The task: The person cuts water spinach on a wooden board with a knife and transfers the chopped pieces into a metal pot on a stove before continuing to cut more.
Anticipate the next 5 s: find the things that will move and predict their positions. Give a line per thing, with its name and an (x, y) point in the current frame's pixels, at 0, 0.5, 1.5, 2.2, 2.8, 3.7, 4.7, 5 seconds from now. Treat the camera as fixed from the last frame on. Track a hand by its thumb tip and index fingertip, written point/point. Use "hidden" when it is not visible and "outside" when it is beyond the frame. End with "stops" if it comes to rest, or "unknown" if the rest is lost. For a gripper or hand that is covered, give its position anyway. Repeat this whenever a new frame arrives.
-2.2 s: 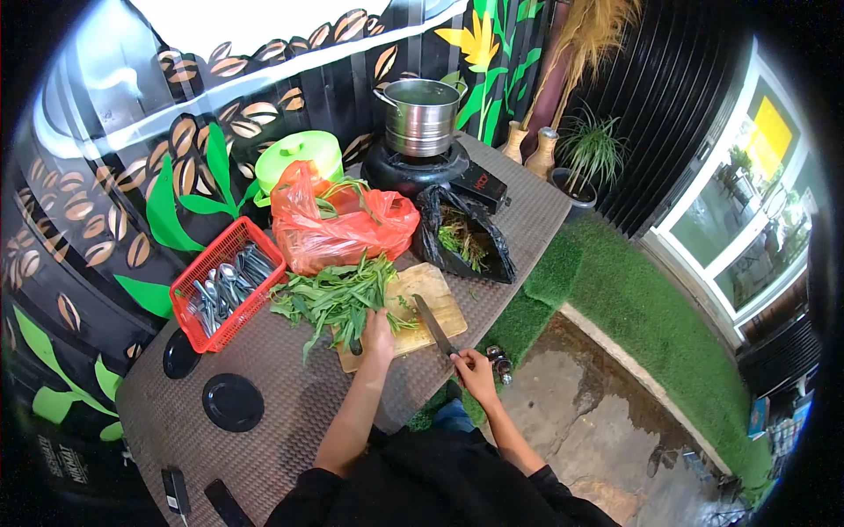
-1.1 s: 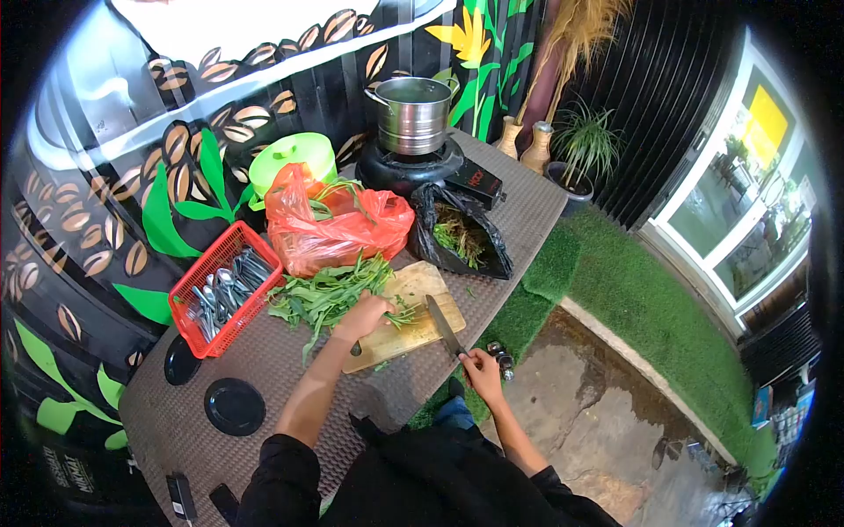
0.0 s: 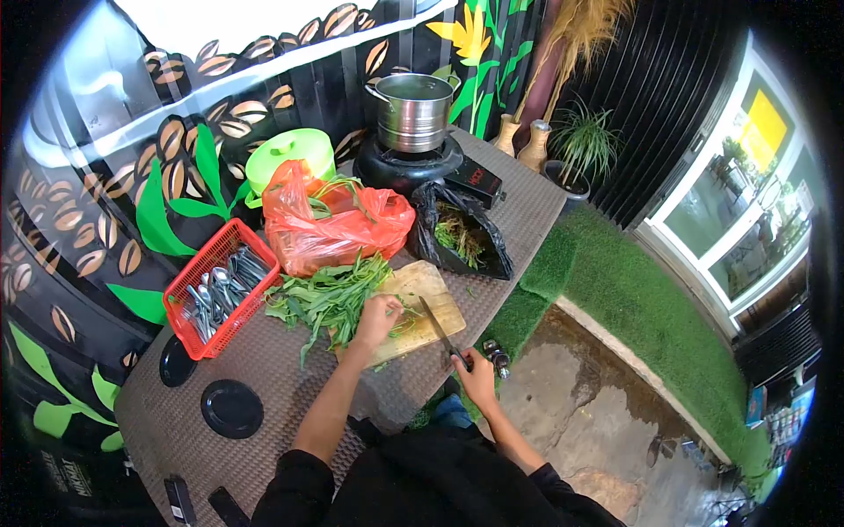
kitchen knife with black handle: (443, 335) (440, 338) (435, 344) (436, 330) (427, 343) (427, 325) (419, 317) (418, 319)
small bunch of water spinach stems: (393, 324) (376, 333) (390, 326) (395, 327) (393, 330) (405, 323) stops
left hand: (401, 308)/(401, 304) (385, 331)/(378, 319) (394, 333)/(395, 320) (397, 331)/(399, 320) (398, 331)/(400, 321) (402, 323)/(408, 316) stops

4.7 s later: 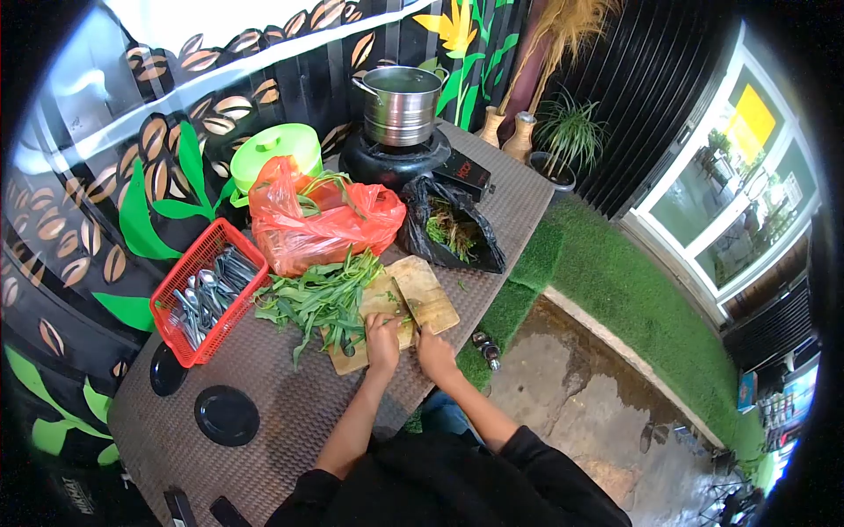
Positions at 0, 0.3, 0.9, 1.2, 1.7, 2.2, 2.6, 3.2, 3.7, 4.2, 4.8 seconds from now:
kitchen knife with black handle: (413, 314) (412, 316) (409, 319) (407, 320) (405, 309) (399, 316) (401, 311) (401, 318) (400, 323) (392, 324) (395, 318)
small bunch of water spinach stems: (397, 320) (398, 320) (397, 322) (395, 322) (394, 323) (392, 323) (391, 327) (390, 332) (388, 333) stops
right hand: (417, 332)/(427, 331) (416, 336)/(427, 333) (410, 338)/(422, 340) (406, 337)/(419, 340) (408, 326)/(418, 326) (401, 332)/(413, 333) (402, 328)/(414, 329) (404, 332)/(415, 330) (402, 338)/(413, 335) (393, 338)/(405, 336) (399, 331)/(412, 330)

